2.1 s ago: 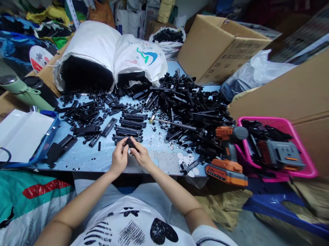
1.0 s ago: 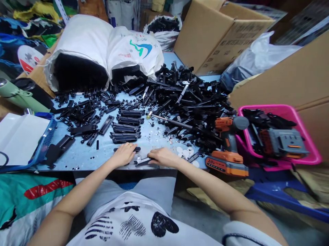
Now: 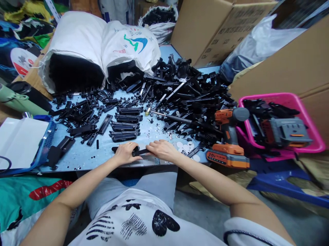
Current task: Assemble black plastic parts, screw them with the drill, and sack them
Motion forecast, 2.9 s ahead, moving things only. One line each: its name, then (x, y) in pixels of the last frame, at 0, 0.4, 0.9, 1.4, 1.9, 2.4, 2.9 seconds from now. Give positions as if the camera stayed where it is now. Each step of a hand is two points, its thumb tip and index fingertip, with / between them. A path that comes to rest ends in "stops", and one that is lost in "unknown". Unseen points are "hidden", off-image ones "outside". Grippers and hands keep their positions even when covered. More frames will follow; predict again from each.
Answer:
black plastic channel piece: (126, 149) (136, 149) (136, 149) (135, 149) (138, 149) (133, 154) (135, 153)
long black plastic strip: (147, 151) (156, 153) (156, 153) (156, 153) (155, 153) (153, 155) (155, 152)
left hand: (143, 160)/(139, 148) (155, 121)/(156, 123) (117, 145)/(118, 141) (123, 149)/(126, 144) (140, 154)/(140, 146) (134, 147)/(131, 152) (135, 145)/(129, 149)
right hand: (148, 154)/(150, 150) (158, 137)/(158, 134) (154, 123)/(152, 121) (149, 146)/(150, 147) (151, 156)/(155, 149) (148, 160)/(158, 154) (138, 158)/(140, 148)

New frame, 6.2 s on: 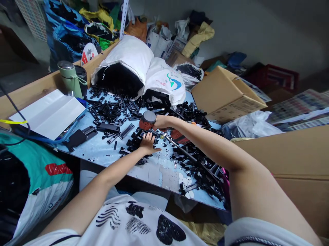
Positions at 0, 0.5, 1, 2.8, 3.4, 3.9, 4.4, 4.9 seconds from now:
orange cordless drill: (162, 126) (157, 132) hidden (183, 137) (181, 146) (178, 154) (176, 164) (246, 195)
left hand: (161, 150)/(154, 137) (157, 159)/(151, 145) (157, 159)/(150, 145) (152, 141)/(152, 135) (150, 161)/(147, 147) (142, 164)/(145, 150) stops
right hand: (155, 131)/(155, 129) (150, 139)/(150, 137) unknown

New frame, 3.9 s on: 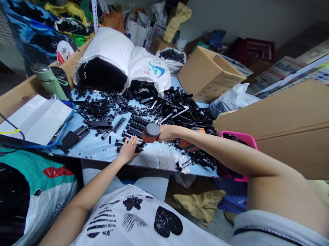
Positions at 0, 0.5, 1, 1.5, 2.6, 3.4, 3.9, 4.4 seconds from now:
orange cordless drill: (167, 135) (165, 144) (225, 158) (213, 151) stops
bunch of assembled black plastic parts: (135, 132) (135, 132) (135, 132) (135, 132) (137, 130) (137, 138) (93, 143) outside
left hand: (138, 153)/(139, 140) (137, 152)/(138, 139) (139, 151)/(139, 139) (135, 150)/(134, 141) (144, 138)/(136, 140) unknown
right hand: (160, 143)/(160, 142) (159, 152)/(159, 150) (217, 148)/(216, 146) (216, 140)/(229, 141) (141, 122)/(141, 119) (138, 133)/(138, 128) unknown

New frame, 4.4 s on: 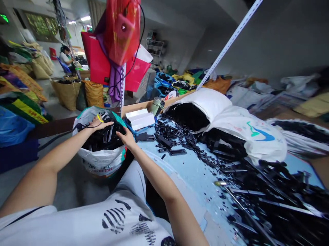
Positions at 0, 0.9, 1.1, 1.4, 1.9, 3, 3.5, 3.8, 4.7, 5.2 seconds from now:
black plastic channel piece: (177, 152) (177, 152) (177, 152) (179, 155) (187, 185) (192, 181) (188, 189) (182, 185) (183, 182) (191, 188)
short black plastic arm: hidden (171, 148) (165, 148) (170, 148) (187, 173) (194, 175) hidden hidden hidden (181, 186)
long black plastic strip: hidden hidden hidden hidden hidden hidden (272, 192) (256, 193) (225, 202) (224, 204)
left hand: (113, 122)/(101, 116) (170, 146)/(168, 145) (165, 152)/(163, 149) (173, 151)/(173, 148) (192, 178)/(191, 174) (194, 179)/(198, 172) (190, 184)/(198, 188) (187, 188)/(193, 186) (195, 202)/(197, 192) (220, 175)/(222, 177)
right hand: (116, 132)/(120, 126) (181, 173)/(178, 172) (184, 162)/(182, 155) (184, 157)/(182, 151) (192, 189)/(193, 182) (202, 182)/(203, 175) (252, 189)/(267, 195) (243, 189)/(242, 190) (205, 206)/(207, 208) (225, 202)/(222, 199)

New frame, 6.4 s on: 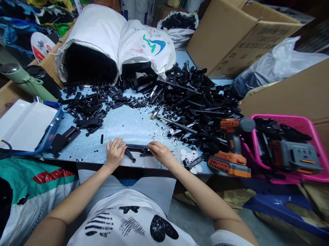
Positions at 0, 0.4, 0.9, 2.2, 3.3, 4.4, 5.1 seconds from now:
black plastic channel piece: (136, 148) (140, 146) (147, 172) (129, 121) stops
long black plastic strip: (149, 154) (153, 152) (156, 175) (129, 125) stops
black plastic channel piece: hidden hidden hidden (139, 149) (141, 148) (133, 147) (130, 145)
left hand: (125, 148)/(127, 144) (142, 150)/(137, 145) (135, 173)/(151, 159) (123, 146)/(124, 140) (130, 145)/(132, 138) (132, 146)/(137, 142) (139, 148)/(142, 143)
right hand: (149, 148)/(145, 148) (152, 152)/(160, 149) (153, 155)/(140, 144) (142, 146)/(141, 136) (137, 144)/(132, 134) unknown

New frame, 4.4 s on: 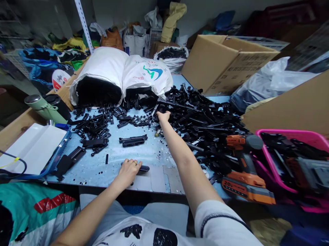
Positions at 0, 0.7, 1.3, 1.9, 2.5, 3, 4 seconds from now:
left hand: (137, 167)/(142, 163) (144, 170)/(146, 164) (147, 178)/(144, 167) (153, 129)/(154, 126) (139, 130)/(139, 129) (123, 164)/(125, 164) (127, 170)/(130, 164)

